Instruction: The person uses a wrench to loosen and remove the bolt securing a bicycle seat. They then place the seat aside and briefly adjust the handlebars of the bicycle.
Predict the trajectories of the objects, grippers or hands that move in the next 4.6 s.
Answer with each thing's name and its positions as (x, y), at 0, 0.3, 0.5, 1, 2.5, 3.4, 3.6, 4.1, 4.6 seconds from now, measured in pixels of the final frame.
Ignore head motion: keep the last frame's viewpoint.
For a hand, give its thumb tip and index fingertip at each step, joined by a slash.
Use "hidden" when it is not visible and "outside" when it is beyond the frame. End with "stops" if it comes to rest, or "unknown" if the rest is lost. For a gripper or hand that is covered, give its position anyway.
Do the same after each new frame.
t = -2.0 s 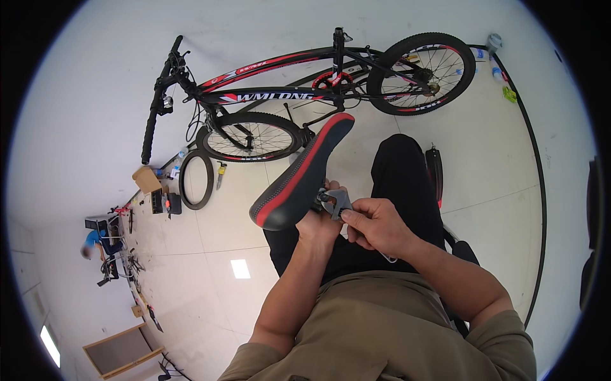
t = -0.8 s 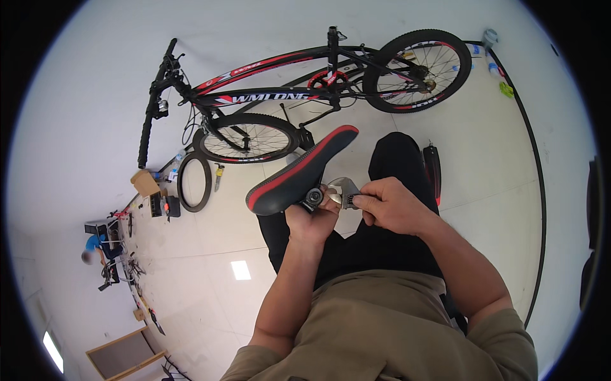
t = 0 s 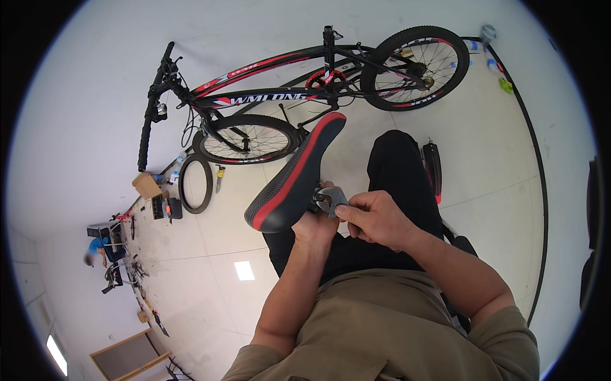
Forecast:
black and red bicycle saddle: (293, 180) (307, 183) (314, 183) (292, 178) (290, 180) (292, 180) (294, 182) (301, 179) (313, 175)
silver adjustable wrench: (343, 204) (350, 202) (353, 202) (344, 207) (342, 207) (342, 211) (344, 208) (360, 199) (370, 185)
left hand: (295, 179)/(309, 181) (302, 174)/(317, 172) (309, 177)/(325, 176) (291, 178)/(308, 179) (292, 180)/(307, 182) (291, 180)/(309, 180) (293, 182)/(308, 178) (300, 181)/(312, 183) (314, 180)/(326, 169)
right hand: (340, 210)/(347, 226) (350, 210)/(362, 215) (356, 209)/(368, 212) (344, 214)/(350, 227) (342, 215)/(348, 229) (340, 218)/(345, 231) (344, 216)/(353, 228) (353, 214)/(364, 213) (347, 204)/(346, 197)

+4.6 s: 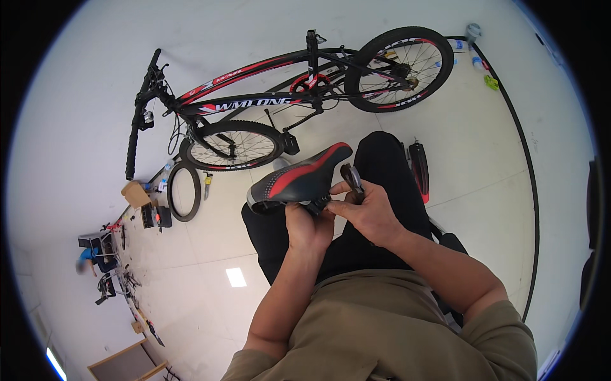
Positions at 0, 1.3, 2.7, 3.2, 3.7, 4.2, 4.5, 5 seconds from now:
black and red bicycle saddle: (298, 179) (311, 182) (324, 168) (323, 153) (320, 157) (321, 166) (322, 171) (324, 171)
silver adjustable wrench: (355, 187) (366, 190) (381, 203) (382, 200) (380, 202) (380, 206) (384, 205) (383, 195)
left hand: (299, 184)/(311, 172) (308, 191)/(307, 183) (305, 191)/(335, 184) (298, 183)/(340, 180) (320, 202)/(301, 183) (332, 203)/(320, 184) (309, 187)/(318, 187) (287, 178)/(305, 178)
right hand: (333, 206)/(332, 199) (340, 197)/(343, 205) (387, 140)/(378, 156) (389, 139)/(373, 154) (388, 140)/(375, 156) (383, 142)/(374, 159) (384, 138)/(375, 158) (377, 138)/(376, 152)

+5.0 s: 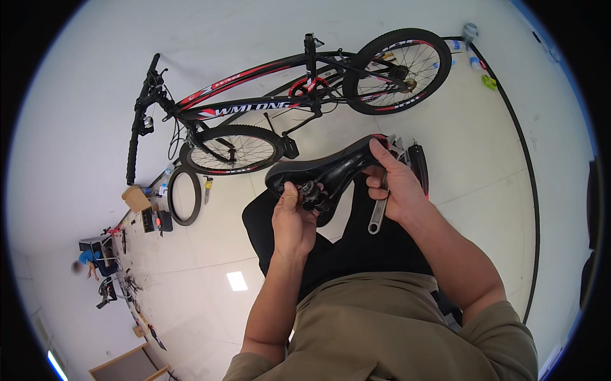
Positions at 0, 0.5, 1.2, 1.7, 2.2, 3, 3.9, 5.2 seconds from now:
black and red bicycle saddle: (323, 175) (336, 179) (333, 175) (327, 171) (326, 168) (290, 170) stops
silver adjustable wrench: (382, 198) (382, 199) (381, 197) (381, 194) (380, 192) (375, 167) (334, 203) (335, 202)
left hand: (286, 183)/(305, 182) (309, 187)/(321, 186) (327, 194)/(324, 184) (332, 201)/(317, 187) (295, 184)/(318, 181) (278, 189)/(291, 183) (290, 187)/(296, 173) (295, 187)/(299, 173)
right hand: (375, 141)/(374, 155) (381, 139)/(381, 151) (386, 139)/(384, 153) (392, 136)/(383, 144) (394, 134)/(384, 139) (359, 165)/(359, 172) (336, 213)/(337, 215) (337, 206)/(338, 214)

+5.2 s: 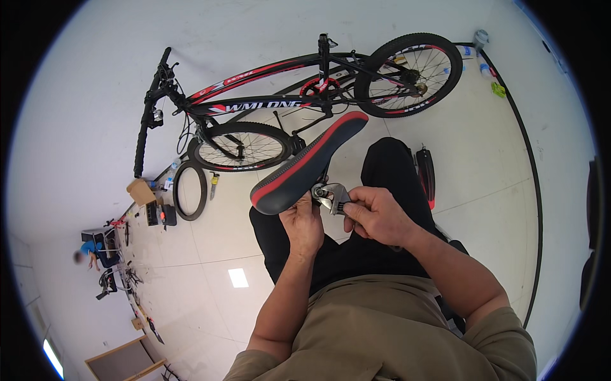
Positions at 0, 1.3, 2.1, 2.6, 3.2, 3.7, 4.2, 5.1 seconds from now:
black and red bicycle saddle: (304, 170) (300, 174) (285, 171) (298, 175) (309, 176) (304, 174) stops
silver adjustable wrench: (345, 204) (349, 229) (343, 201) (347, 201) (351, 202) (349, 200) stops
left hand: (305, 186)/(310, 173) (311, 195)/(317, 188) (290, 190)/(296, 176) (298, 191)/(304, 178) (301, 191)/(308, 185) (300, 188)/(307, 179) stops
right hand: (347, 208)/(347, 216) (340, 208)/(338, 219) (348, 207)/(348, 217) (355, 205)/(357, 213) (358, 206)/(363, 215) (358, 205)/(361, 213) (353, 207)/(355, 214) (347, 203)/(351, 217)

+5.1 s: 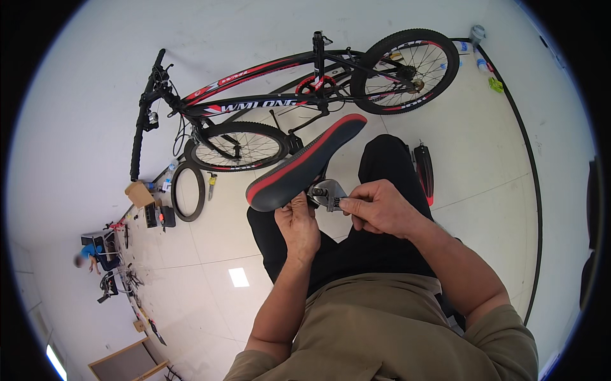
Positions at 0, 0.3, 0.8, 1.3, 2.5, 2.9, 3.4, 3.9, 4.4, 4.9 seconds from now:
black and red bicycle saddle: (300, 169) (294, 171) (282, 172) (285, 170) (301, 174) (291, 170) (290, 174) (284, 170) (294, 172) (290, 172)
silver adjustable wrench: (343, 199) (343, 218) (341, 216) (340, 202) (345, 200) (339, 201) (342, 216) (340, 203) (344, 200) (339, 202)
left hand: (298, 187)/(305, 176) (300, 190)/(304, 175) (295, 189)/(298, 176) (288, 190)/(292, 175) (300, 190)/(307, 183) (299, 190)/(302, 175) (302, 191)/(304, 183) (287, 191)/(291, 173) (298, 191)/(300, 175) (299, 193)/(302, 176)
right hand: (344, 202)/(349, 216) (339, 204)/(338, 220) (341, 204)/(339, 220) (344, 207)/(347, 218) (347, 205)/(358, 220) (340, 203)/(344, 219) (340, 205)/(338, 222) (341, 206)/(349, 220) (347, 204)/(355, 217) (344, 205)/(346, 220)

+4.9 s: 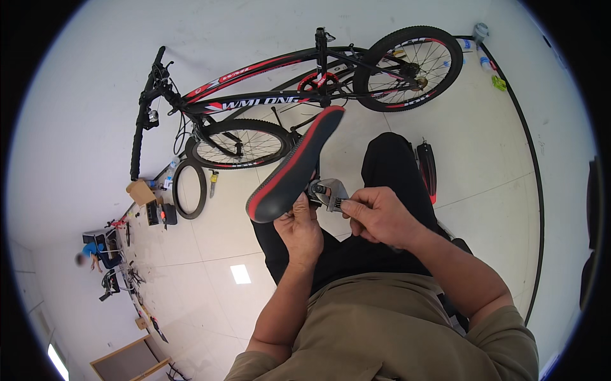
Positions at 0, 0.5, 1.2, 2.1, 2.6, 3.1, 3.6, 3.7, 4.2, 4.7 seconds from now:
black and red bicycle saddle: (292, 171) (280, 172) (297, 174) (297, 173) (276, 173) (291, 173) (296, 171) (299, 172) stops

